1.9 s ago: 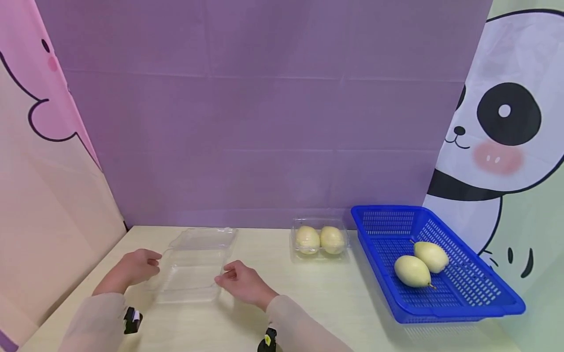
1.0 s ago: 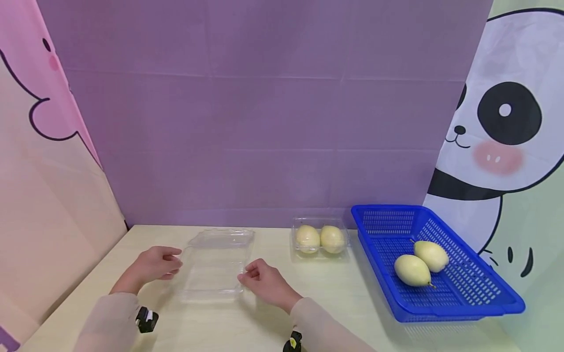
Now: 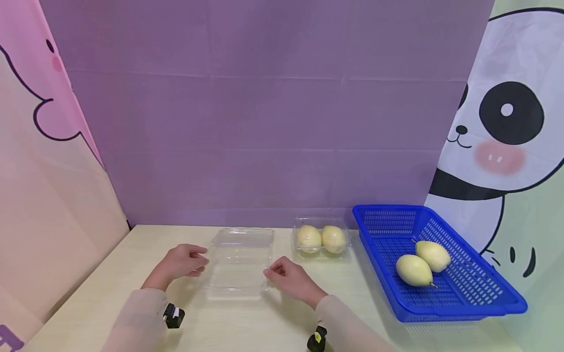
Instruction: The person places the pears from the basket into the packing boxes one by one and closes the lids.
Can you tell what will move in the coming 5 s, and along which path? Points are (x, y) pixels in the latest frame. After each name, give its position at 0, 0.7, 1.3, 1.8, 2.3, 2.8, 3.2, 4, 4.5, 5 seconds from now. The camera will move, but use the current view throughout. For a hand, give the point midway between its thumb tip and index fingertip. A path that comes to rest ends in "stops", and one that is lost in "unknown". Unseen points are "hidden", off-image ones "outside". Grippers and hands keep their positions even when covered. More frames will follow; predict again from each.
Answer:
clear plastic clamshell box: (240, 265) (251, 264) (257, 265) stops
left hand: (202, 255) (214, 256) (221, 257) stops
right hand: (260, 269) (273, 268) (279, 269) (281, 268) (286, 261) (296, 246) (308, 238) (346, 228) (374, 233) (387, 255)

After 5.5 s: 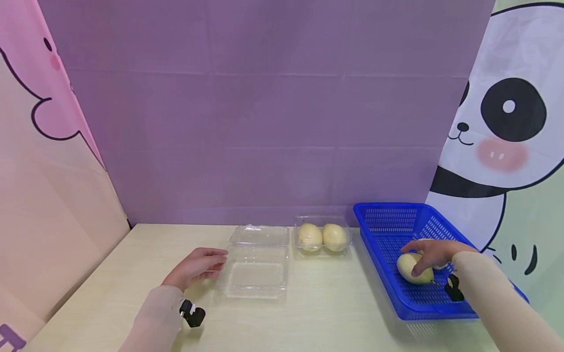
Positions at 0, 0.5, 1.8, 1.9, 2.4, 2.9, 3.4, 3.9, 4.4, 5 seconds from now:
pale yellow pear: (415, 268) (415, 268) (417, 266) (417, 265) (415, 258) (405, 247) (390, 239) (372, 239) (353, 241) (330, 244)
right hand: (395, 262) (392, 266) (396, 261) (396, 259) (394, 252) (383, 242) (368, 235) (350, 235) (334, 237) (312, 241)

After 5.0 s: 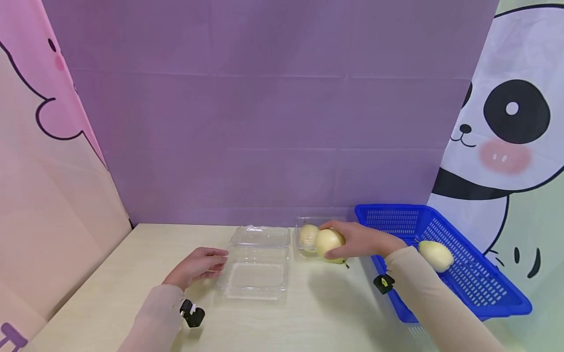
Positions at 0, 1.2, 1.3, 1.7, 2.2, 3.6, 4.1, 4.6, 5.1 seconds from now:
pale yellow pear: (330, 245) (297, 251) (293, 252) (279, 255) (266, 259) (244, 263) stops
right hand: (313, 242) (280, 247) (277, 249) (264, 250) (251, 255) (231, 256) (230, 259) (233, 258) (237, 256)

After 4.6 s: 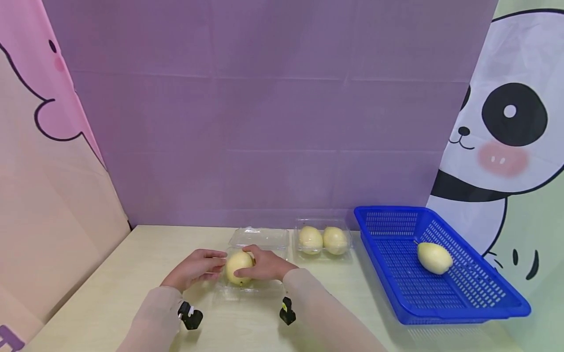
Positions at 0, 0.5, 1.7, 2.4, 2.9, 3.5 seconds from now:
right hand: (233, 259) (236, 258) (247, 254) (268, 249) (285, 242) (310, 232)

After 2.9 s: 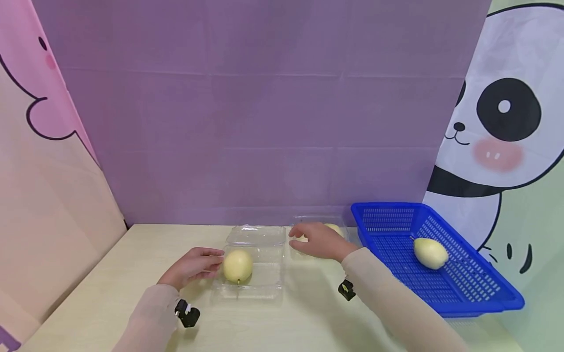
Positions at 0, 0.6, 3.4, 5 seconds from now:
right hand: (282, 239) (307, 229) unknown

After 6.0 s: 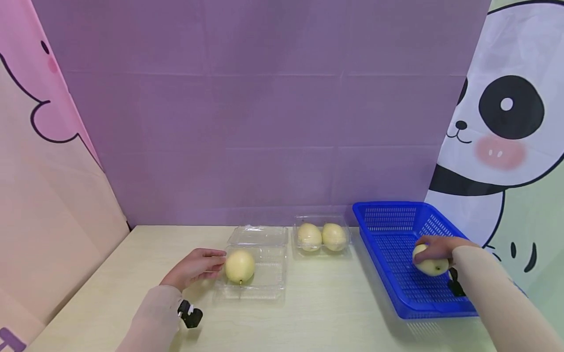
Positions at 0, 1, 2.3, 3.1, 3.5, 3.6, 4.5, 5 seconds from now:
pale yellow pear: (430, 260) (417, 242) (388, 230) (366, 233) (351, 235) (345, 235) (310, 237) (292, 237)
right hand: (403, 250) (391, 235) (362, 224) (341, 228) (328, 230) (323, 230) (290, 232) (273, 233)

